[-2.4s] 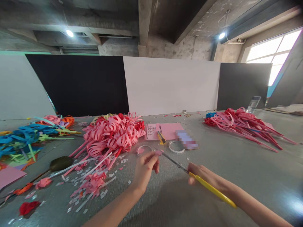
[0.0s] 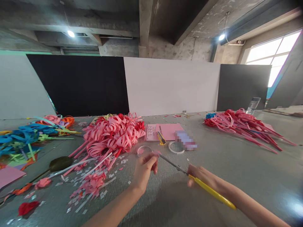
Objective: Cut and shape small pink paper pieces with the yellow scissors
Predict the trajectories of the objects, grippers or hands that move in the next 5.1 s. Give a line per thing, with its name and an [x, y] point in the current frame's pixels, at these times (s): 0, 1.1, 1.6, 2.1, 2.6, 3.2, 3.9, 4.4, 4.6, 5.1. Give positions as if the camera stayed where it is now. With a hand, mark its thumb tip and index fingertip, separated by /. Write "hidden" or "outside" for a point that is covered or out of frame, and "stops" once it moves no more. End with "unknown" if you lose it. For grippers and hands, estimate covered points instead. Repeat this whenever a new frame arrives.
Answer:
large scissors with yellow and red handles: [192, 177] [192, 177] [192, 177] [192, 177] [191, 177] [191, 166] [188, 169] [193, 172] stops
small pink paper piece: [157, 153] [157, 153] [156, 152] [156, 151] [156, 152] [157, 154] [161, 163] [175, 179] [178, 171] [176, 172]
left hand: [157, 155]/[160, 160] [157, 155]/[159, 159] [156, 155]/[158, 159] [155, 155]/[157, 159] [156, 154]/[158, 155] [154, 153]/[155, 154] [158, 163]/[159, 163] [167, 176]/[168, 179] [139, 164]/[141, 167] [167, 177]/[164, 171]
right hand: [185, 179]/[194, 182] [187, 178]/[194, 181] [186, 179]/[193, 182] [185, 179]/[192, 182] [185, 177]/[191, 183] [185, 167]/[193, 172] [190, 170]/[194, 172] [176, 175]/[176, 181] [178, 170]/[177, 175] [179, 171]/[180, 172]

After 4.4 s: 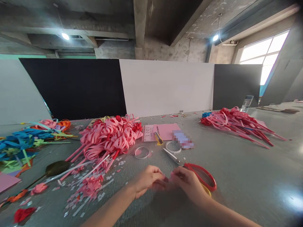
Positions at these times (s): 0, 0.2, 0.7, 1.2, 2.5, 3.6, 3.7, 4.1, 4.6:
small pink paper piece: [171, 178] [174, 170] [172, 171] [170, 175] [162, 164] [172, 181] [173, 178] [152, 152] [151, 149]
left hand: [164, 176]/[165, 178] [137, 165]/[139, 168] [163, 177]/[161, 170] [168, 174]/[167, 179] [163, 163]/[165, 169] [173, 179]/[173, 186] [172, 176]/[171, 183] [153, 153]/[153, 158] [150, 151]/[152, 156]
right hand: [172, 174]/[172, 180] [173, 169]/[174, 174] [175, 170]/[176, 171] [173, 180]/[175, 182] [188, 176]/[193, 177] [174, 174]/[180, 171] [175, 171]/[181, 169] [182, 173]/[186, 173] [180, 181]/[189, 182]

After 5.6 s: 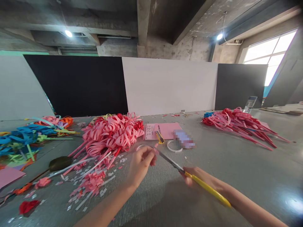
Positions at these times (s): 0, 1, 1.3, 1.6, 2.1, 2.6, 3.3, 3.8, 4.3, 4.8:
large scissors with yellow and red handles: [188, 175] [188, 175] [188, 175] [187, 173] [187, 164] [188, 165] [189, 161] [188, 161] [190, 161] [191, 164]
small pink paper piece: [155, 149] [155, 148] [155, 149] [153, 148] [157, 161] [160, 165] [156, 162] [157, 163] [158, 165] [161, 169]
left hand: [155, 151]/[156, 156] [155, 152]/[156, 156] [156, 152]/[157, 157] [154, 150]/[154, 156] [158, 160]/[160, 165] [161, 164]/[161, 169] [160, 164]/[160, 160] [161, 166]/[161, 161] [162, 167]/[162, 160] [165, 170]/[165, 164]
right hand: [186, 180]/[192, 182] [182, 179]/[191, 183] [182, 180]/[191, 184] [182, 179]/[188, 182] [183, 164]/[191, 167] [185, 166]/[191, 168] [189, 165]/[191, 165] [188, 164]/[191, 165] [189, 165]/[192, 165] [172, 172]/[168, 168]

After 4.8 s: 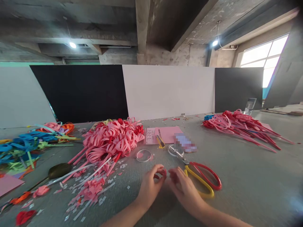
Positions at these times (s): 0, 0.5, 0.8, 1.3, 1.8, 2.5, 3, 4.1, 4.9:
small pink paper piece: [162, 175] [168, 177] [168, 177] [169, 175] [168, 176] [168, 178] [167, 179] [168, 182] [165, 175]
left hand: [166, 175]/[166, 169] [166, 182]/[170, 175] [169, 181]/[172, 176] [168, 178]/[171, 174] [166, 173]/[167, 172] [168, 176]/[167, 180] [164, 180]/[170, 178] [171, 182]/[172, 191] [165, 172]/[165, 181]
right hand: [173, 178]/[169, 173] [169, 177]/[168, 179] [170, 177]/[169, 178] [171, 177]/[169, 178] [171, 176]/[171, 180] [171, 174]/[171, 181] [171, 176]/[172, 177] [170, 177]/[170, 182] [175, 170]/[175, 172]

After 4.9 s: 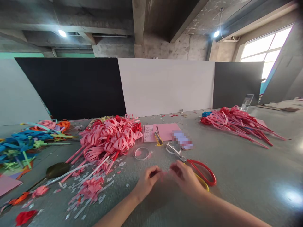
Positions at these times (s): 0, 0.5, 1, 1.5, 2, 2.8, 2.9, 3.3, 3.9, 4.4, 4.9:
large scissors with yellow and red handles: [190, 166] [189, 166] [192, 150] [183, 158] [180, 170] [183, 170] [183, 169] [178, 177] [184, 172] [182, 174] [181, 175]
small pink paper piece: [163, 174] [157, 162] [155, 162] [159, 169] [167, 179] [169, 176] [169, 176] [166, 178] [169, 169] stops
left hand: [163, 171]/[163, 179] [157, 160]/[158, 166] [156, 158]/[156, 164] [161, 166]/[161, 171] [169, 175]/[168, 182] [168, 175]/[167, 176] [167, 175]/[167, 175] [165, 173]/[167, 172] [170, 170]/[171, 177] [168, 170]/[170, 178] [168, 170]/[169, 178]
right hand: [173, 169]/[172, 171] [190, 171]/[192, 170] [190, 154]/[194, 148] [177, 159]/[180, 162] [171, 175]/[174, 171] [172, 171]/[175, 166] [172, 169]/[175, 167] [170, 178]/[173, 172] [171, 170]/[178, 169] [170, 172]/[177, 172] [170, 173]/[175, 172]

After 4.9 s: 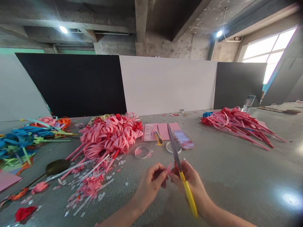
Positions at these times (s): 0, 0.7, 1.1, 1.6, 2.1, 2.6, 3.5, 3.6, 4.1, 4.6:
large scissors with yellow and red handles: [182, 175] [191, 173] [189, 181] [189, 181] [188, 181] [187, 182] [186, 183] [186, 183] [184, 184] [184, 185]
small pink paper piece: [169, 170] [151, 150] [156, 154] [156, 154] [156, 154] [155, 154] stops
left hand: [168, 170]/[169, 178] [150, 151]/[152, 157] [155, 155]/[155, 162] [155, 156]/[155, 163] [154, 156]/[156, 163] [154, 157]/[155, 162] [153, 156]/[155, 162] [154, 155]/[156, 161] [153, 155]/[155, 161] [152, 156]/[153, 164]
right hand: [170, 173]/[175, 171] [192, 186]/[190, 180] [189, 195]/[189, 188] [187, 194]/[189, 188] [188, 193]/[188, 188] [187, 193]/[188, 189] [186, 195]/[187, 188] [183, 193]/[186, 188] [183, 195]/[185, 189] [183, 196]/[184, 189]

